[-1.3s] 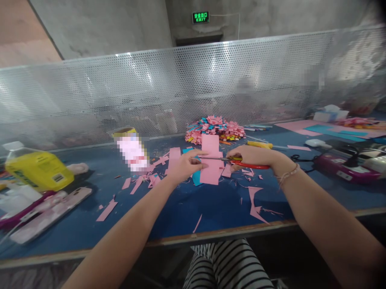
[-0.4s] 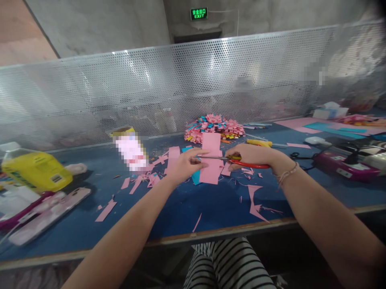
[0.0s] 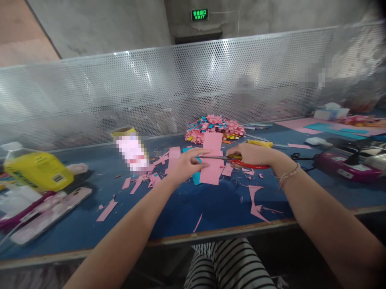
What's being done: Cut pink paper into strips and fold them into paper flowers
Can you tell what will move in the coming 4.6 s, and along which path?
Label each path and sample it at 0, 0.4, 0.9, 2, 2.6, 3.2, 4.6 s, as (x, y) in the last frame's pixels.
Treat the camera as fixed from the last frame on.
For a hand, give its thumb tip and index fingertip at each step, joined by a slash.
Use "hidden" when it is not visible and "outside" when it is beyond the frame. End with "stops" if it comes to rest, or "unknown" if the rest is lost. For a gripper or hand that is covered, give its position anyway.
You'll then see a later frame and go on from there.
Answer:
red and yellow scissors: (232, 160) (232, 161) (232, 161) (232, 161) (232, 161) (231, 161) (231, 143)
pink paper piece: (212, 153) (213, 153) (211, 154) (212, 152) (211, 152) (212, 153) (196, 142)
left hand: (208, 166)/(212, 152) (209, 167)/(212, 153) (209, 166)/(212, 152) (208, 166)/(212, 150) (208, 166)/(212, 150) (208, 167)/(212, 150) (196, 157)/(196, 147)
right hand: (234, 164)/(229, 164) (229, 167)/(227, 164) (234, 164)/(228, 165) (231, 166)/(228, 164) (235, 166)/(231, 166) (231, 166)/(228, 165) (221, 143)/(224, 145)

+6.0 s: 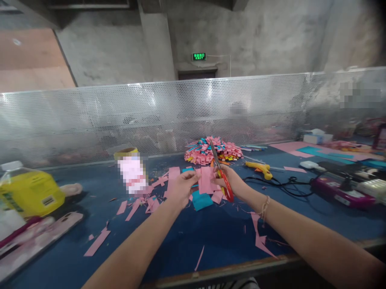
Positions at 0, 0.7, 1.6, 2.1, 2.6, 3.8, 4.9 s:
red and yellow scissors: (221, 172) (230, 163) (228, 167) (221, 177) (219, 176) hidden (234, 181)
pink paper piece: (206, 180) (215, 172) (213, 172) (208, 179) (203, 186) (209, 180) (205, 178)
pink paper square: hidden hidden hidden hidden (203, 194) (204, 202) (204, 202)
left hand: (202, 174)/(198, 178) (205, 180)/(208, 180) (186, 179)/(187, 182) unknown
right hand: (210, 183)/(215, 173) (219, 169)/(226, 162) (218, 172)/(224, 167) (218, 181)/(219, 171) (214, 180)/(214, 175) (215, 176)/(216, 175) (214, 180)/(207, 168)

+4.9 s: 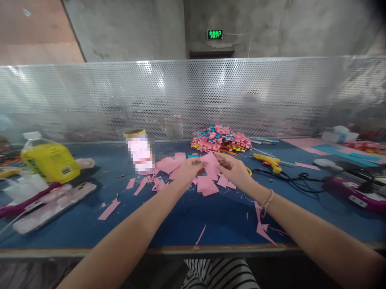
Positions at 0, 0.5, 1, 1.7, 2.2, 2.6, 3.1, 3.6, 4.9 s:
pink paper piece: (210, 164) (211, 165) (214, 162) (211, 167) (210, 167) (210, 166) (213, 168) (212, 167) (218, 167)
left hand: (209, 163)/(204, 166) (210, 163)/(208, 165) (208, 162)/(206, 164) (208, 161)/(206, 163) (206, 160)/(206, 161) (208, 160)/(208, 160) (212, 164)/(210, 162) (213, 167)/(211, 160) (213, 167)/(214, 167)
right hand: (219, 167)/(213, 154) (211, 174)/(208, 162) (217, 164)/(212, 163) (219, 170)/(206, 162) (219, 171)/(207, 164) (219, 172)/(207, 163) (216, 167)/(210, 161) (215, 166)/(212, 167) (219, 161)/(220, 161)

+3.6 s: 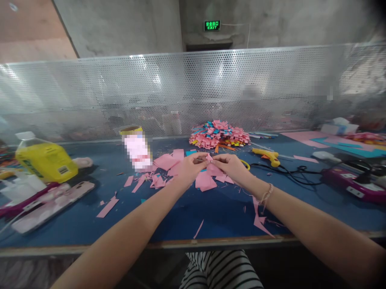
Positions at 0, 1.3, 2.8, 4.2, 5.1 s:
left hand: (210, 163)/(208, 155) (211, 162)/(212, 163) (212, 162)/(212, 162) (211, 160)/(211, 160) (210, 160)/(207, 160)
right hand: (212, 162)/(210, 163) (217, 156)/(217, 156) (220, 154)/(218, 156) (217, 156)/(217, 157) (210, 160)/(212, 163)

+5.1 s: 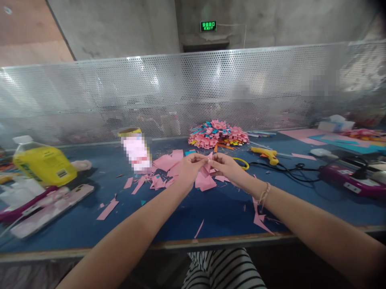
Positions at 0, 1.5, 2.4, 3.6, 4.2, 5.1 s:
right hand: (209, 160)/(211, 163) (209, 168)/(213, 172) (209, 168)/(210, 170) (209, 165)/(210, 170) (210, 165)/(212, 169) (208, 168)/(212, 172)

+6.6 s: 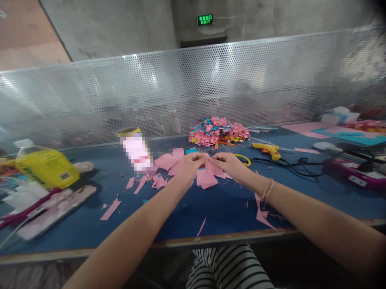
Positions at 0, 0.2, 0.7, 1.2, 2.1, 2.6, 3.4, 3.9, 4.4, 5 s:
red and yellow scissors: (237, 159) (237, 159) (237, 159) (237, 159) (237, 159) (228, 161) (227, 149) (216, 161) stops
pink paper piece: (210, 164) (209, 164) (202, 158) (210, 155) (210, 157) (202, 152) (188, 142) (186, 140) (195, 144) (196, 145)
left hand: (210, 157)/(209, 158) (210, 157)/(209, 159) (199, 150)/(199, 152) (202, 154)/(202, 155) (204, 159)/(204, 158) (202, 159)/(200, 157) (189, 146)/(191, 153) (188, 145)/(188, 151) (195, 149)/(194, 156) (197, 149)/(196, 156)
right hand: (210, 161)/(213, 167) (211, 162)/(213, 168) (211, 160)/(216, 163) (222, 150)/(219, 150) (220, 156)/(217, 157) (233, 164)/(232, 163) (217, 156)/(220, 158) (211, 172)/(213, 166) (209, 168)/(212, 171) (209, 168)/(211, 171)

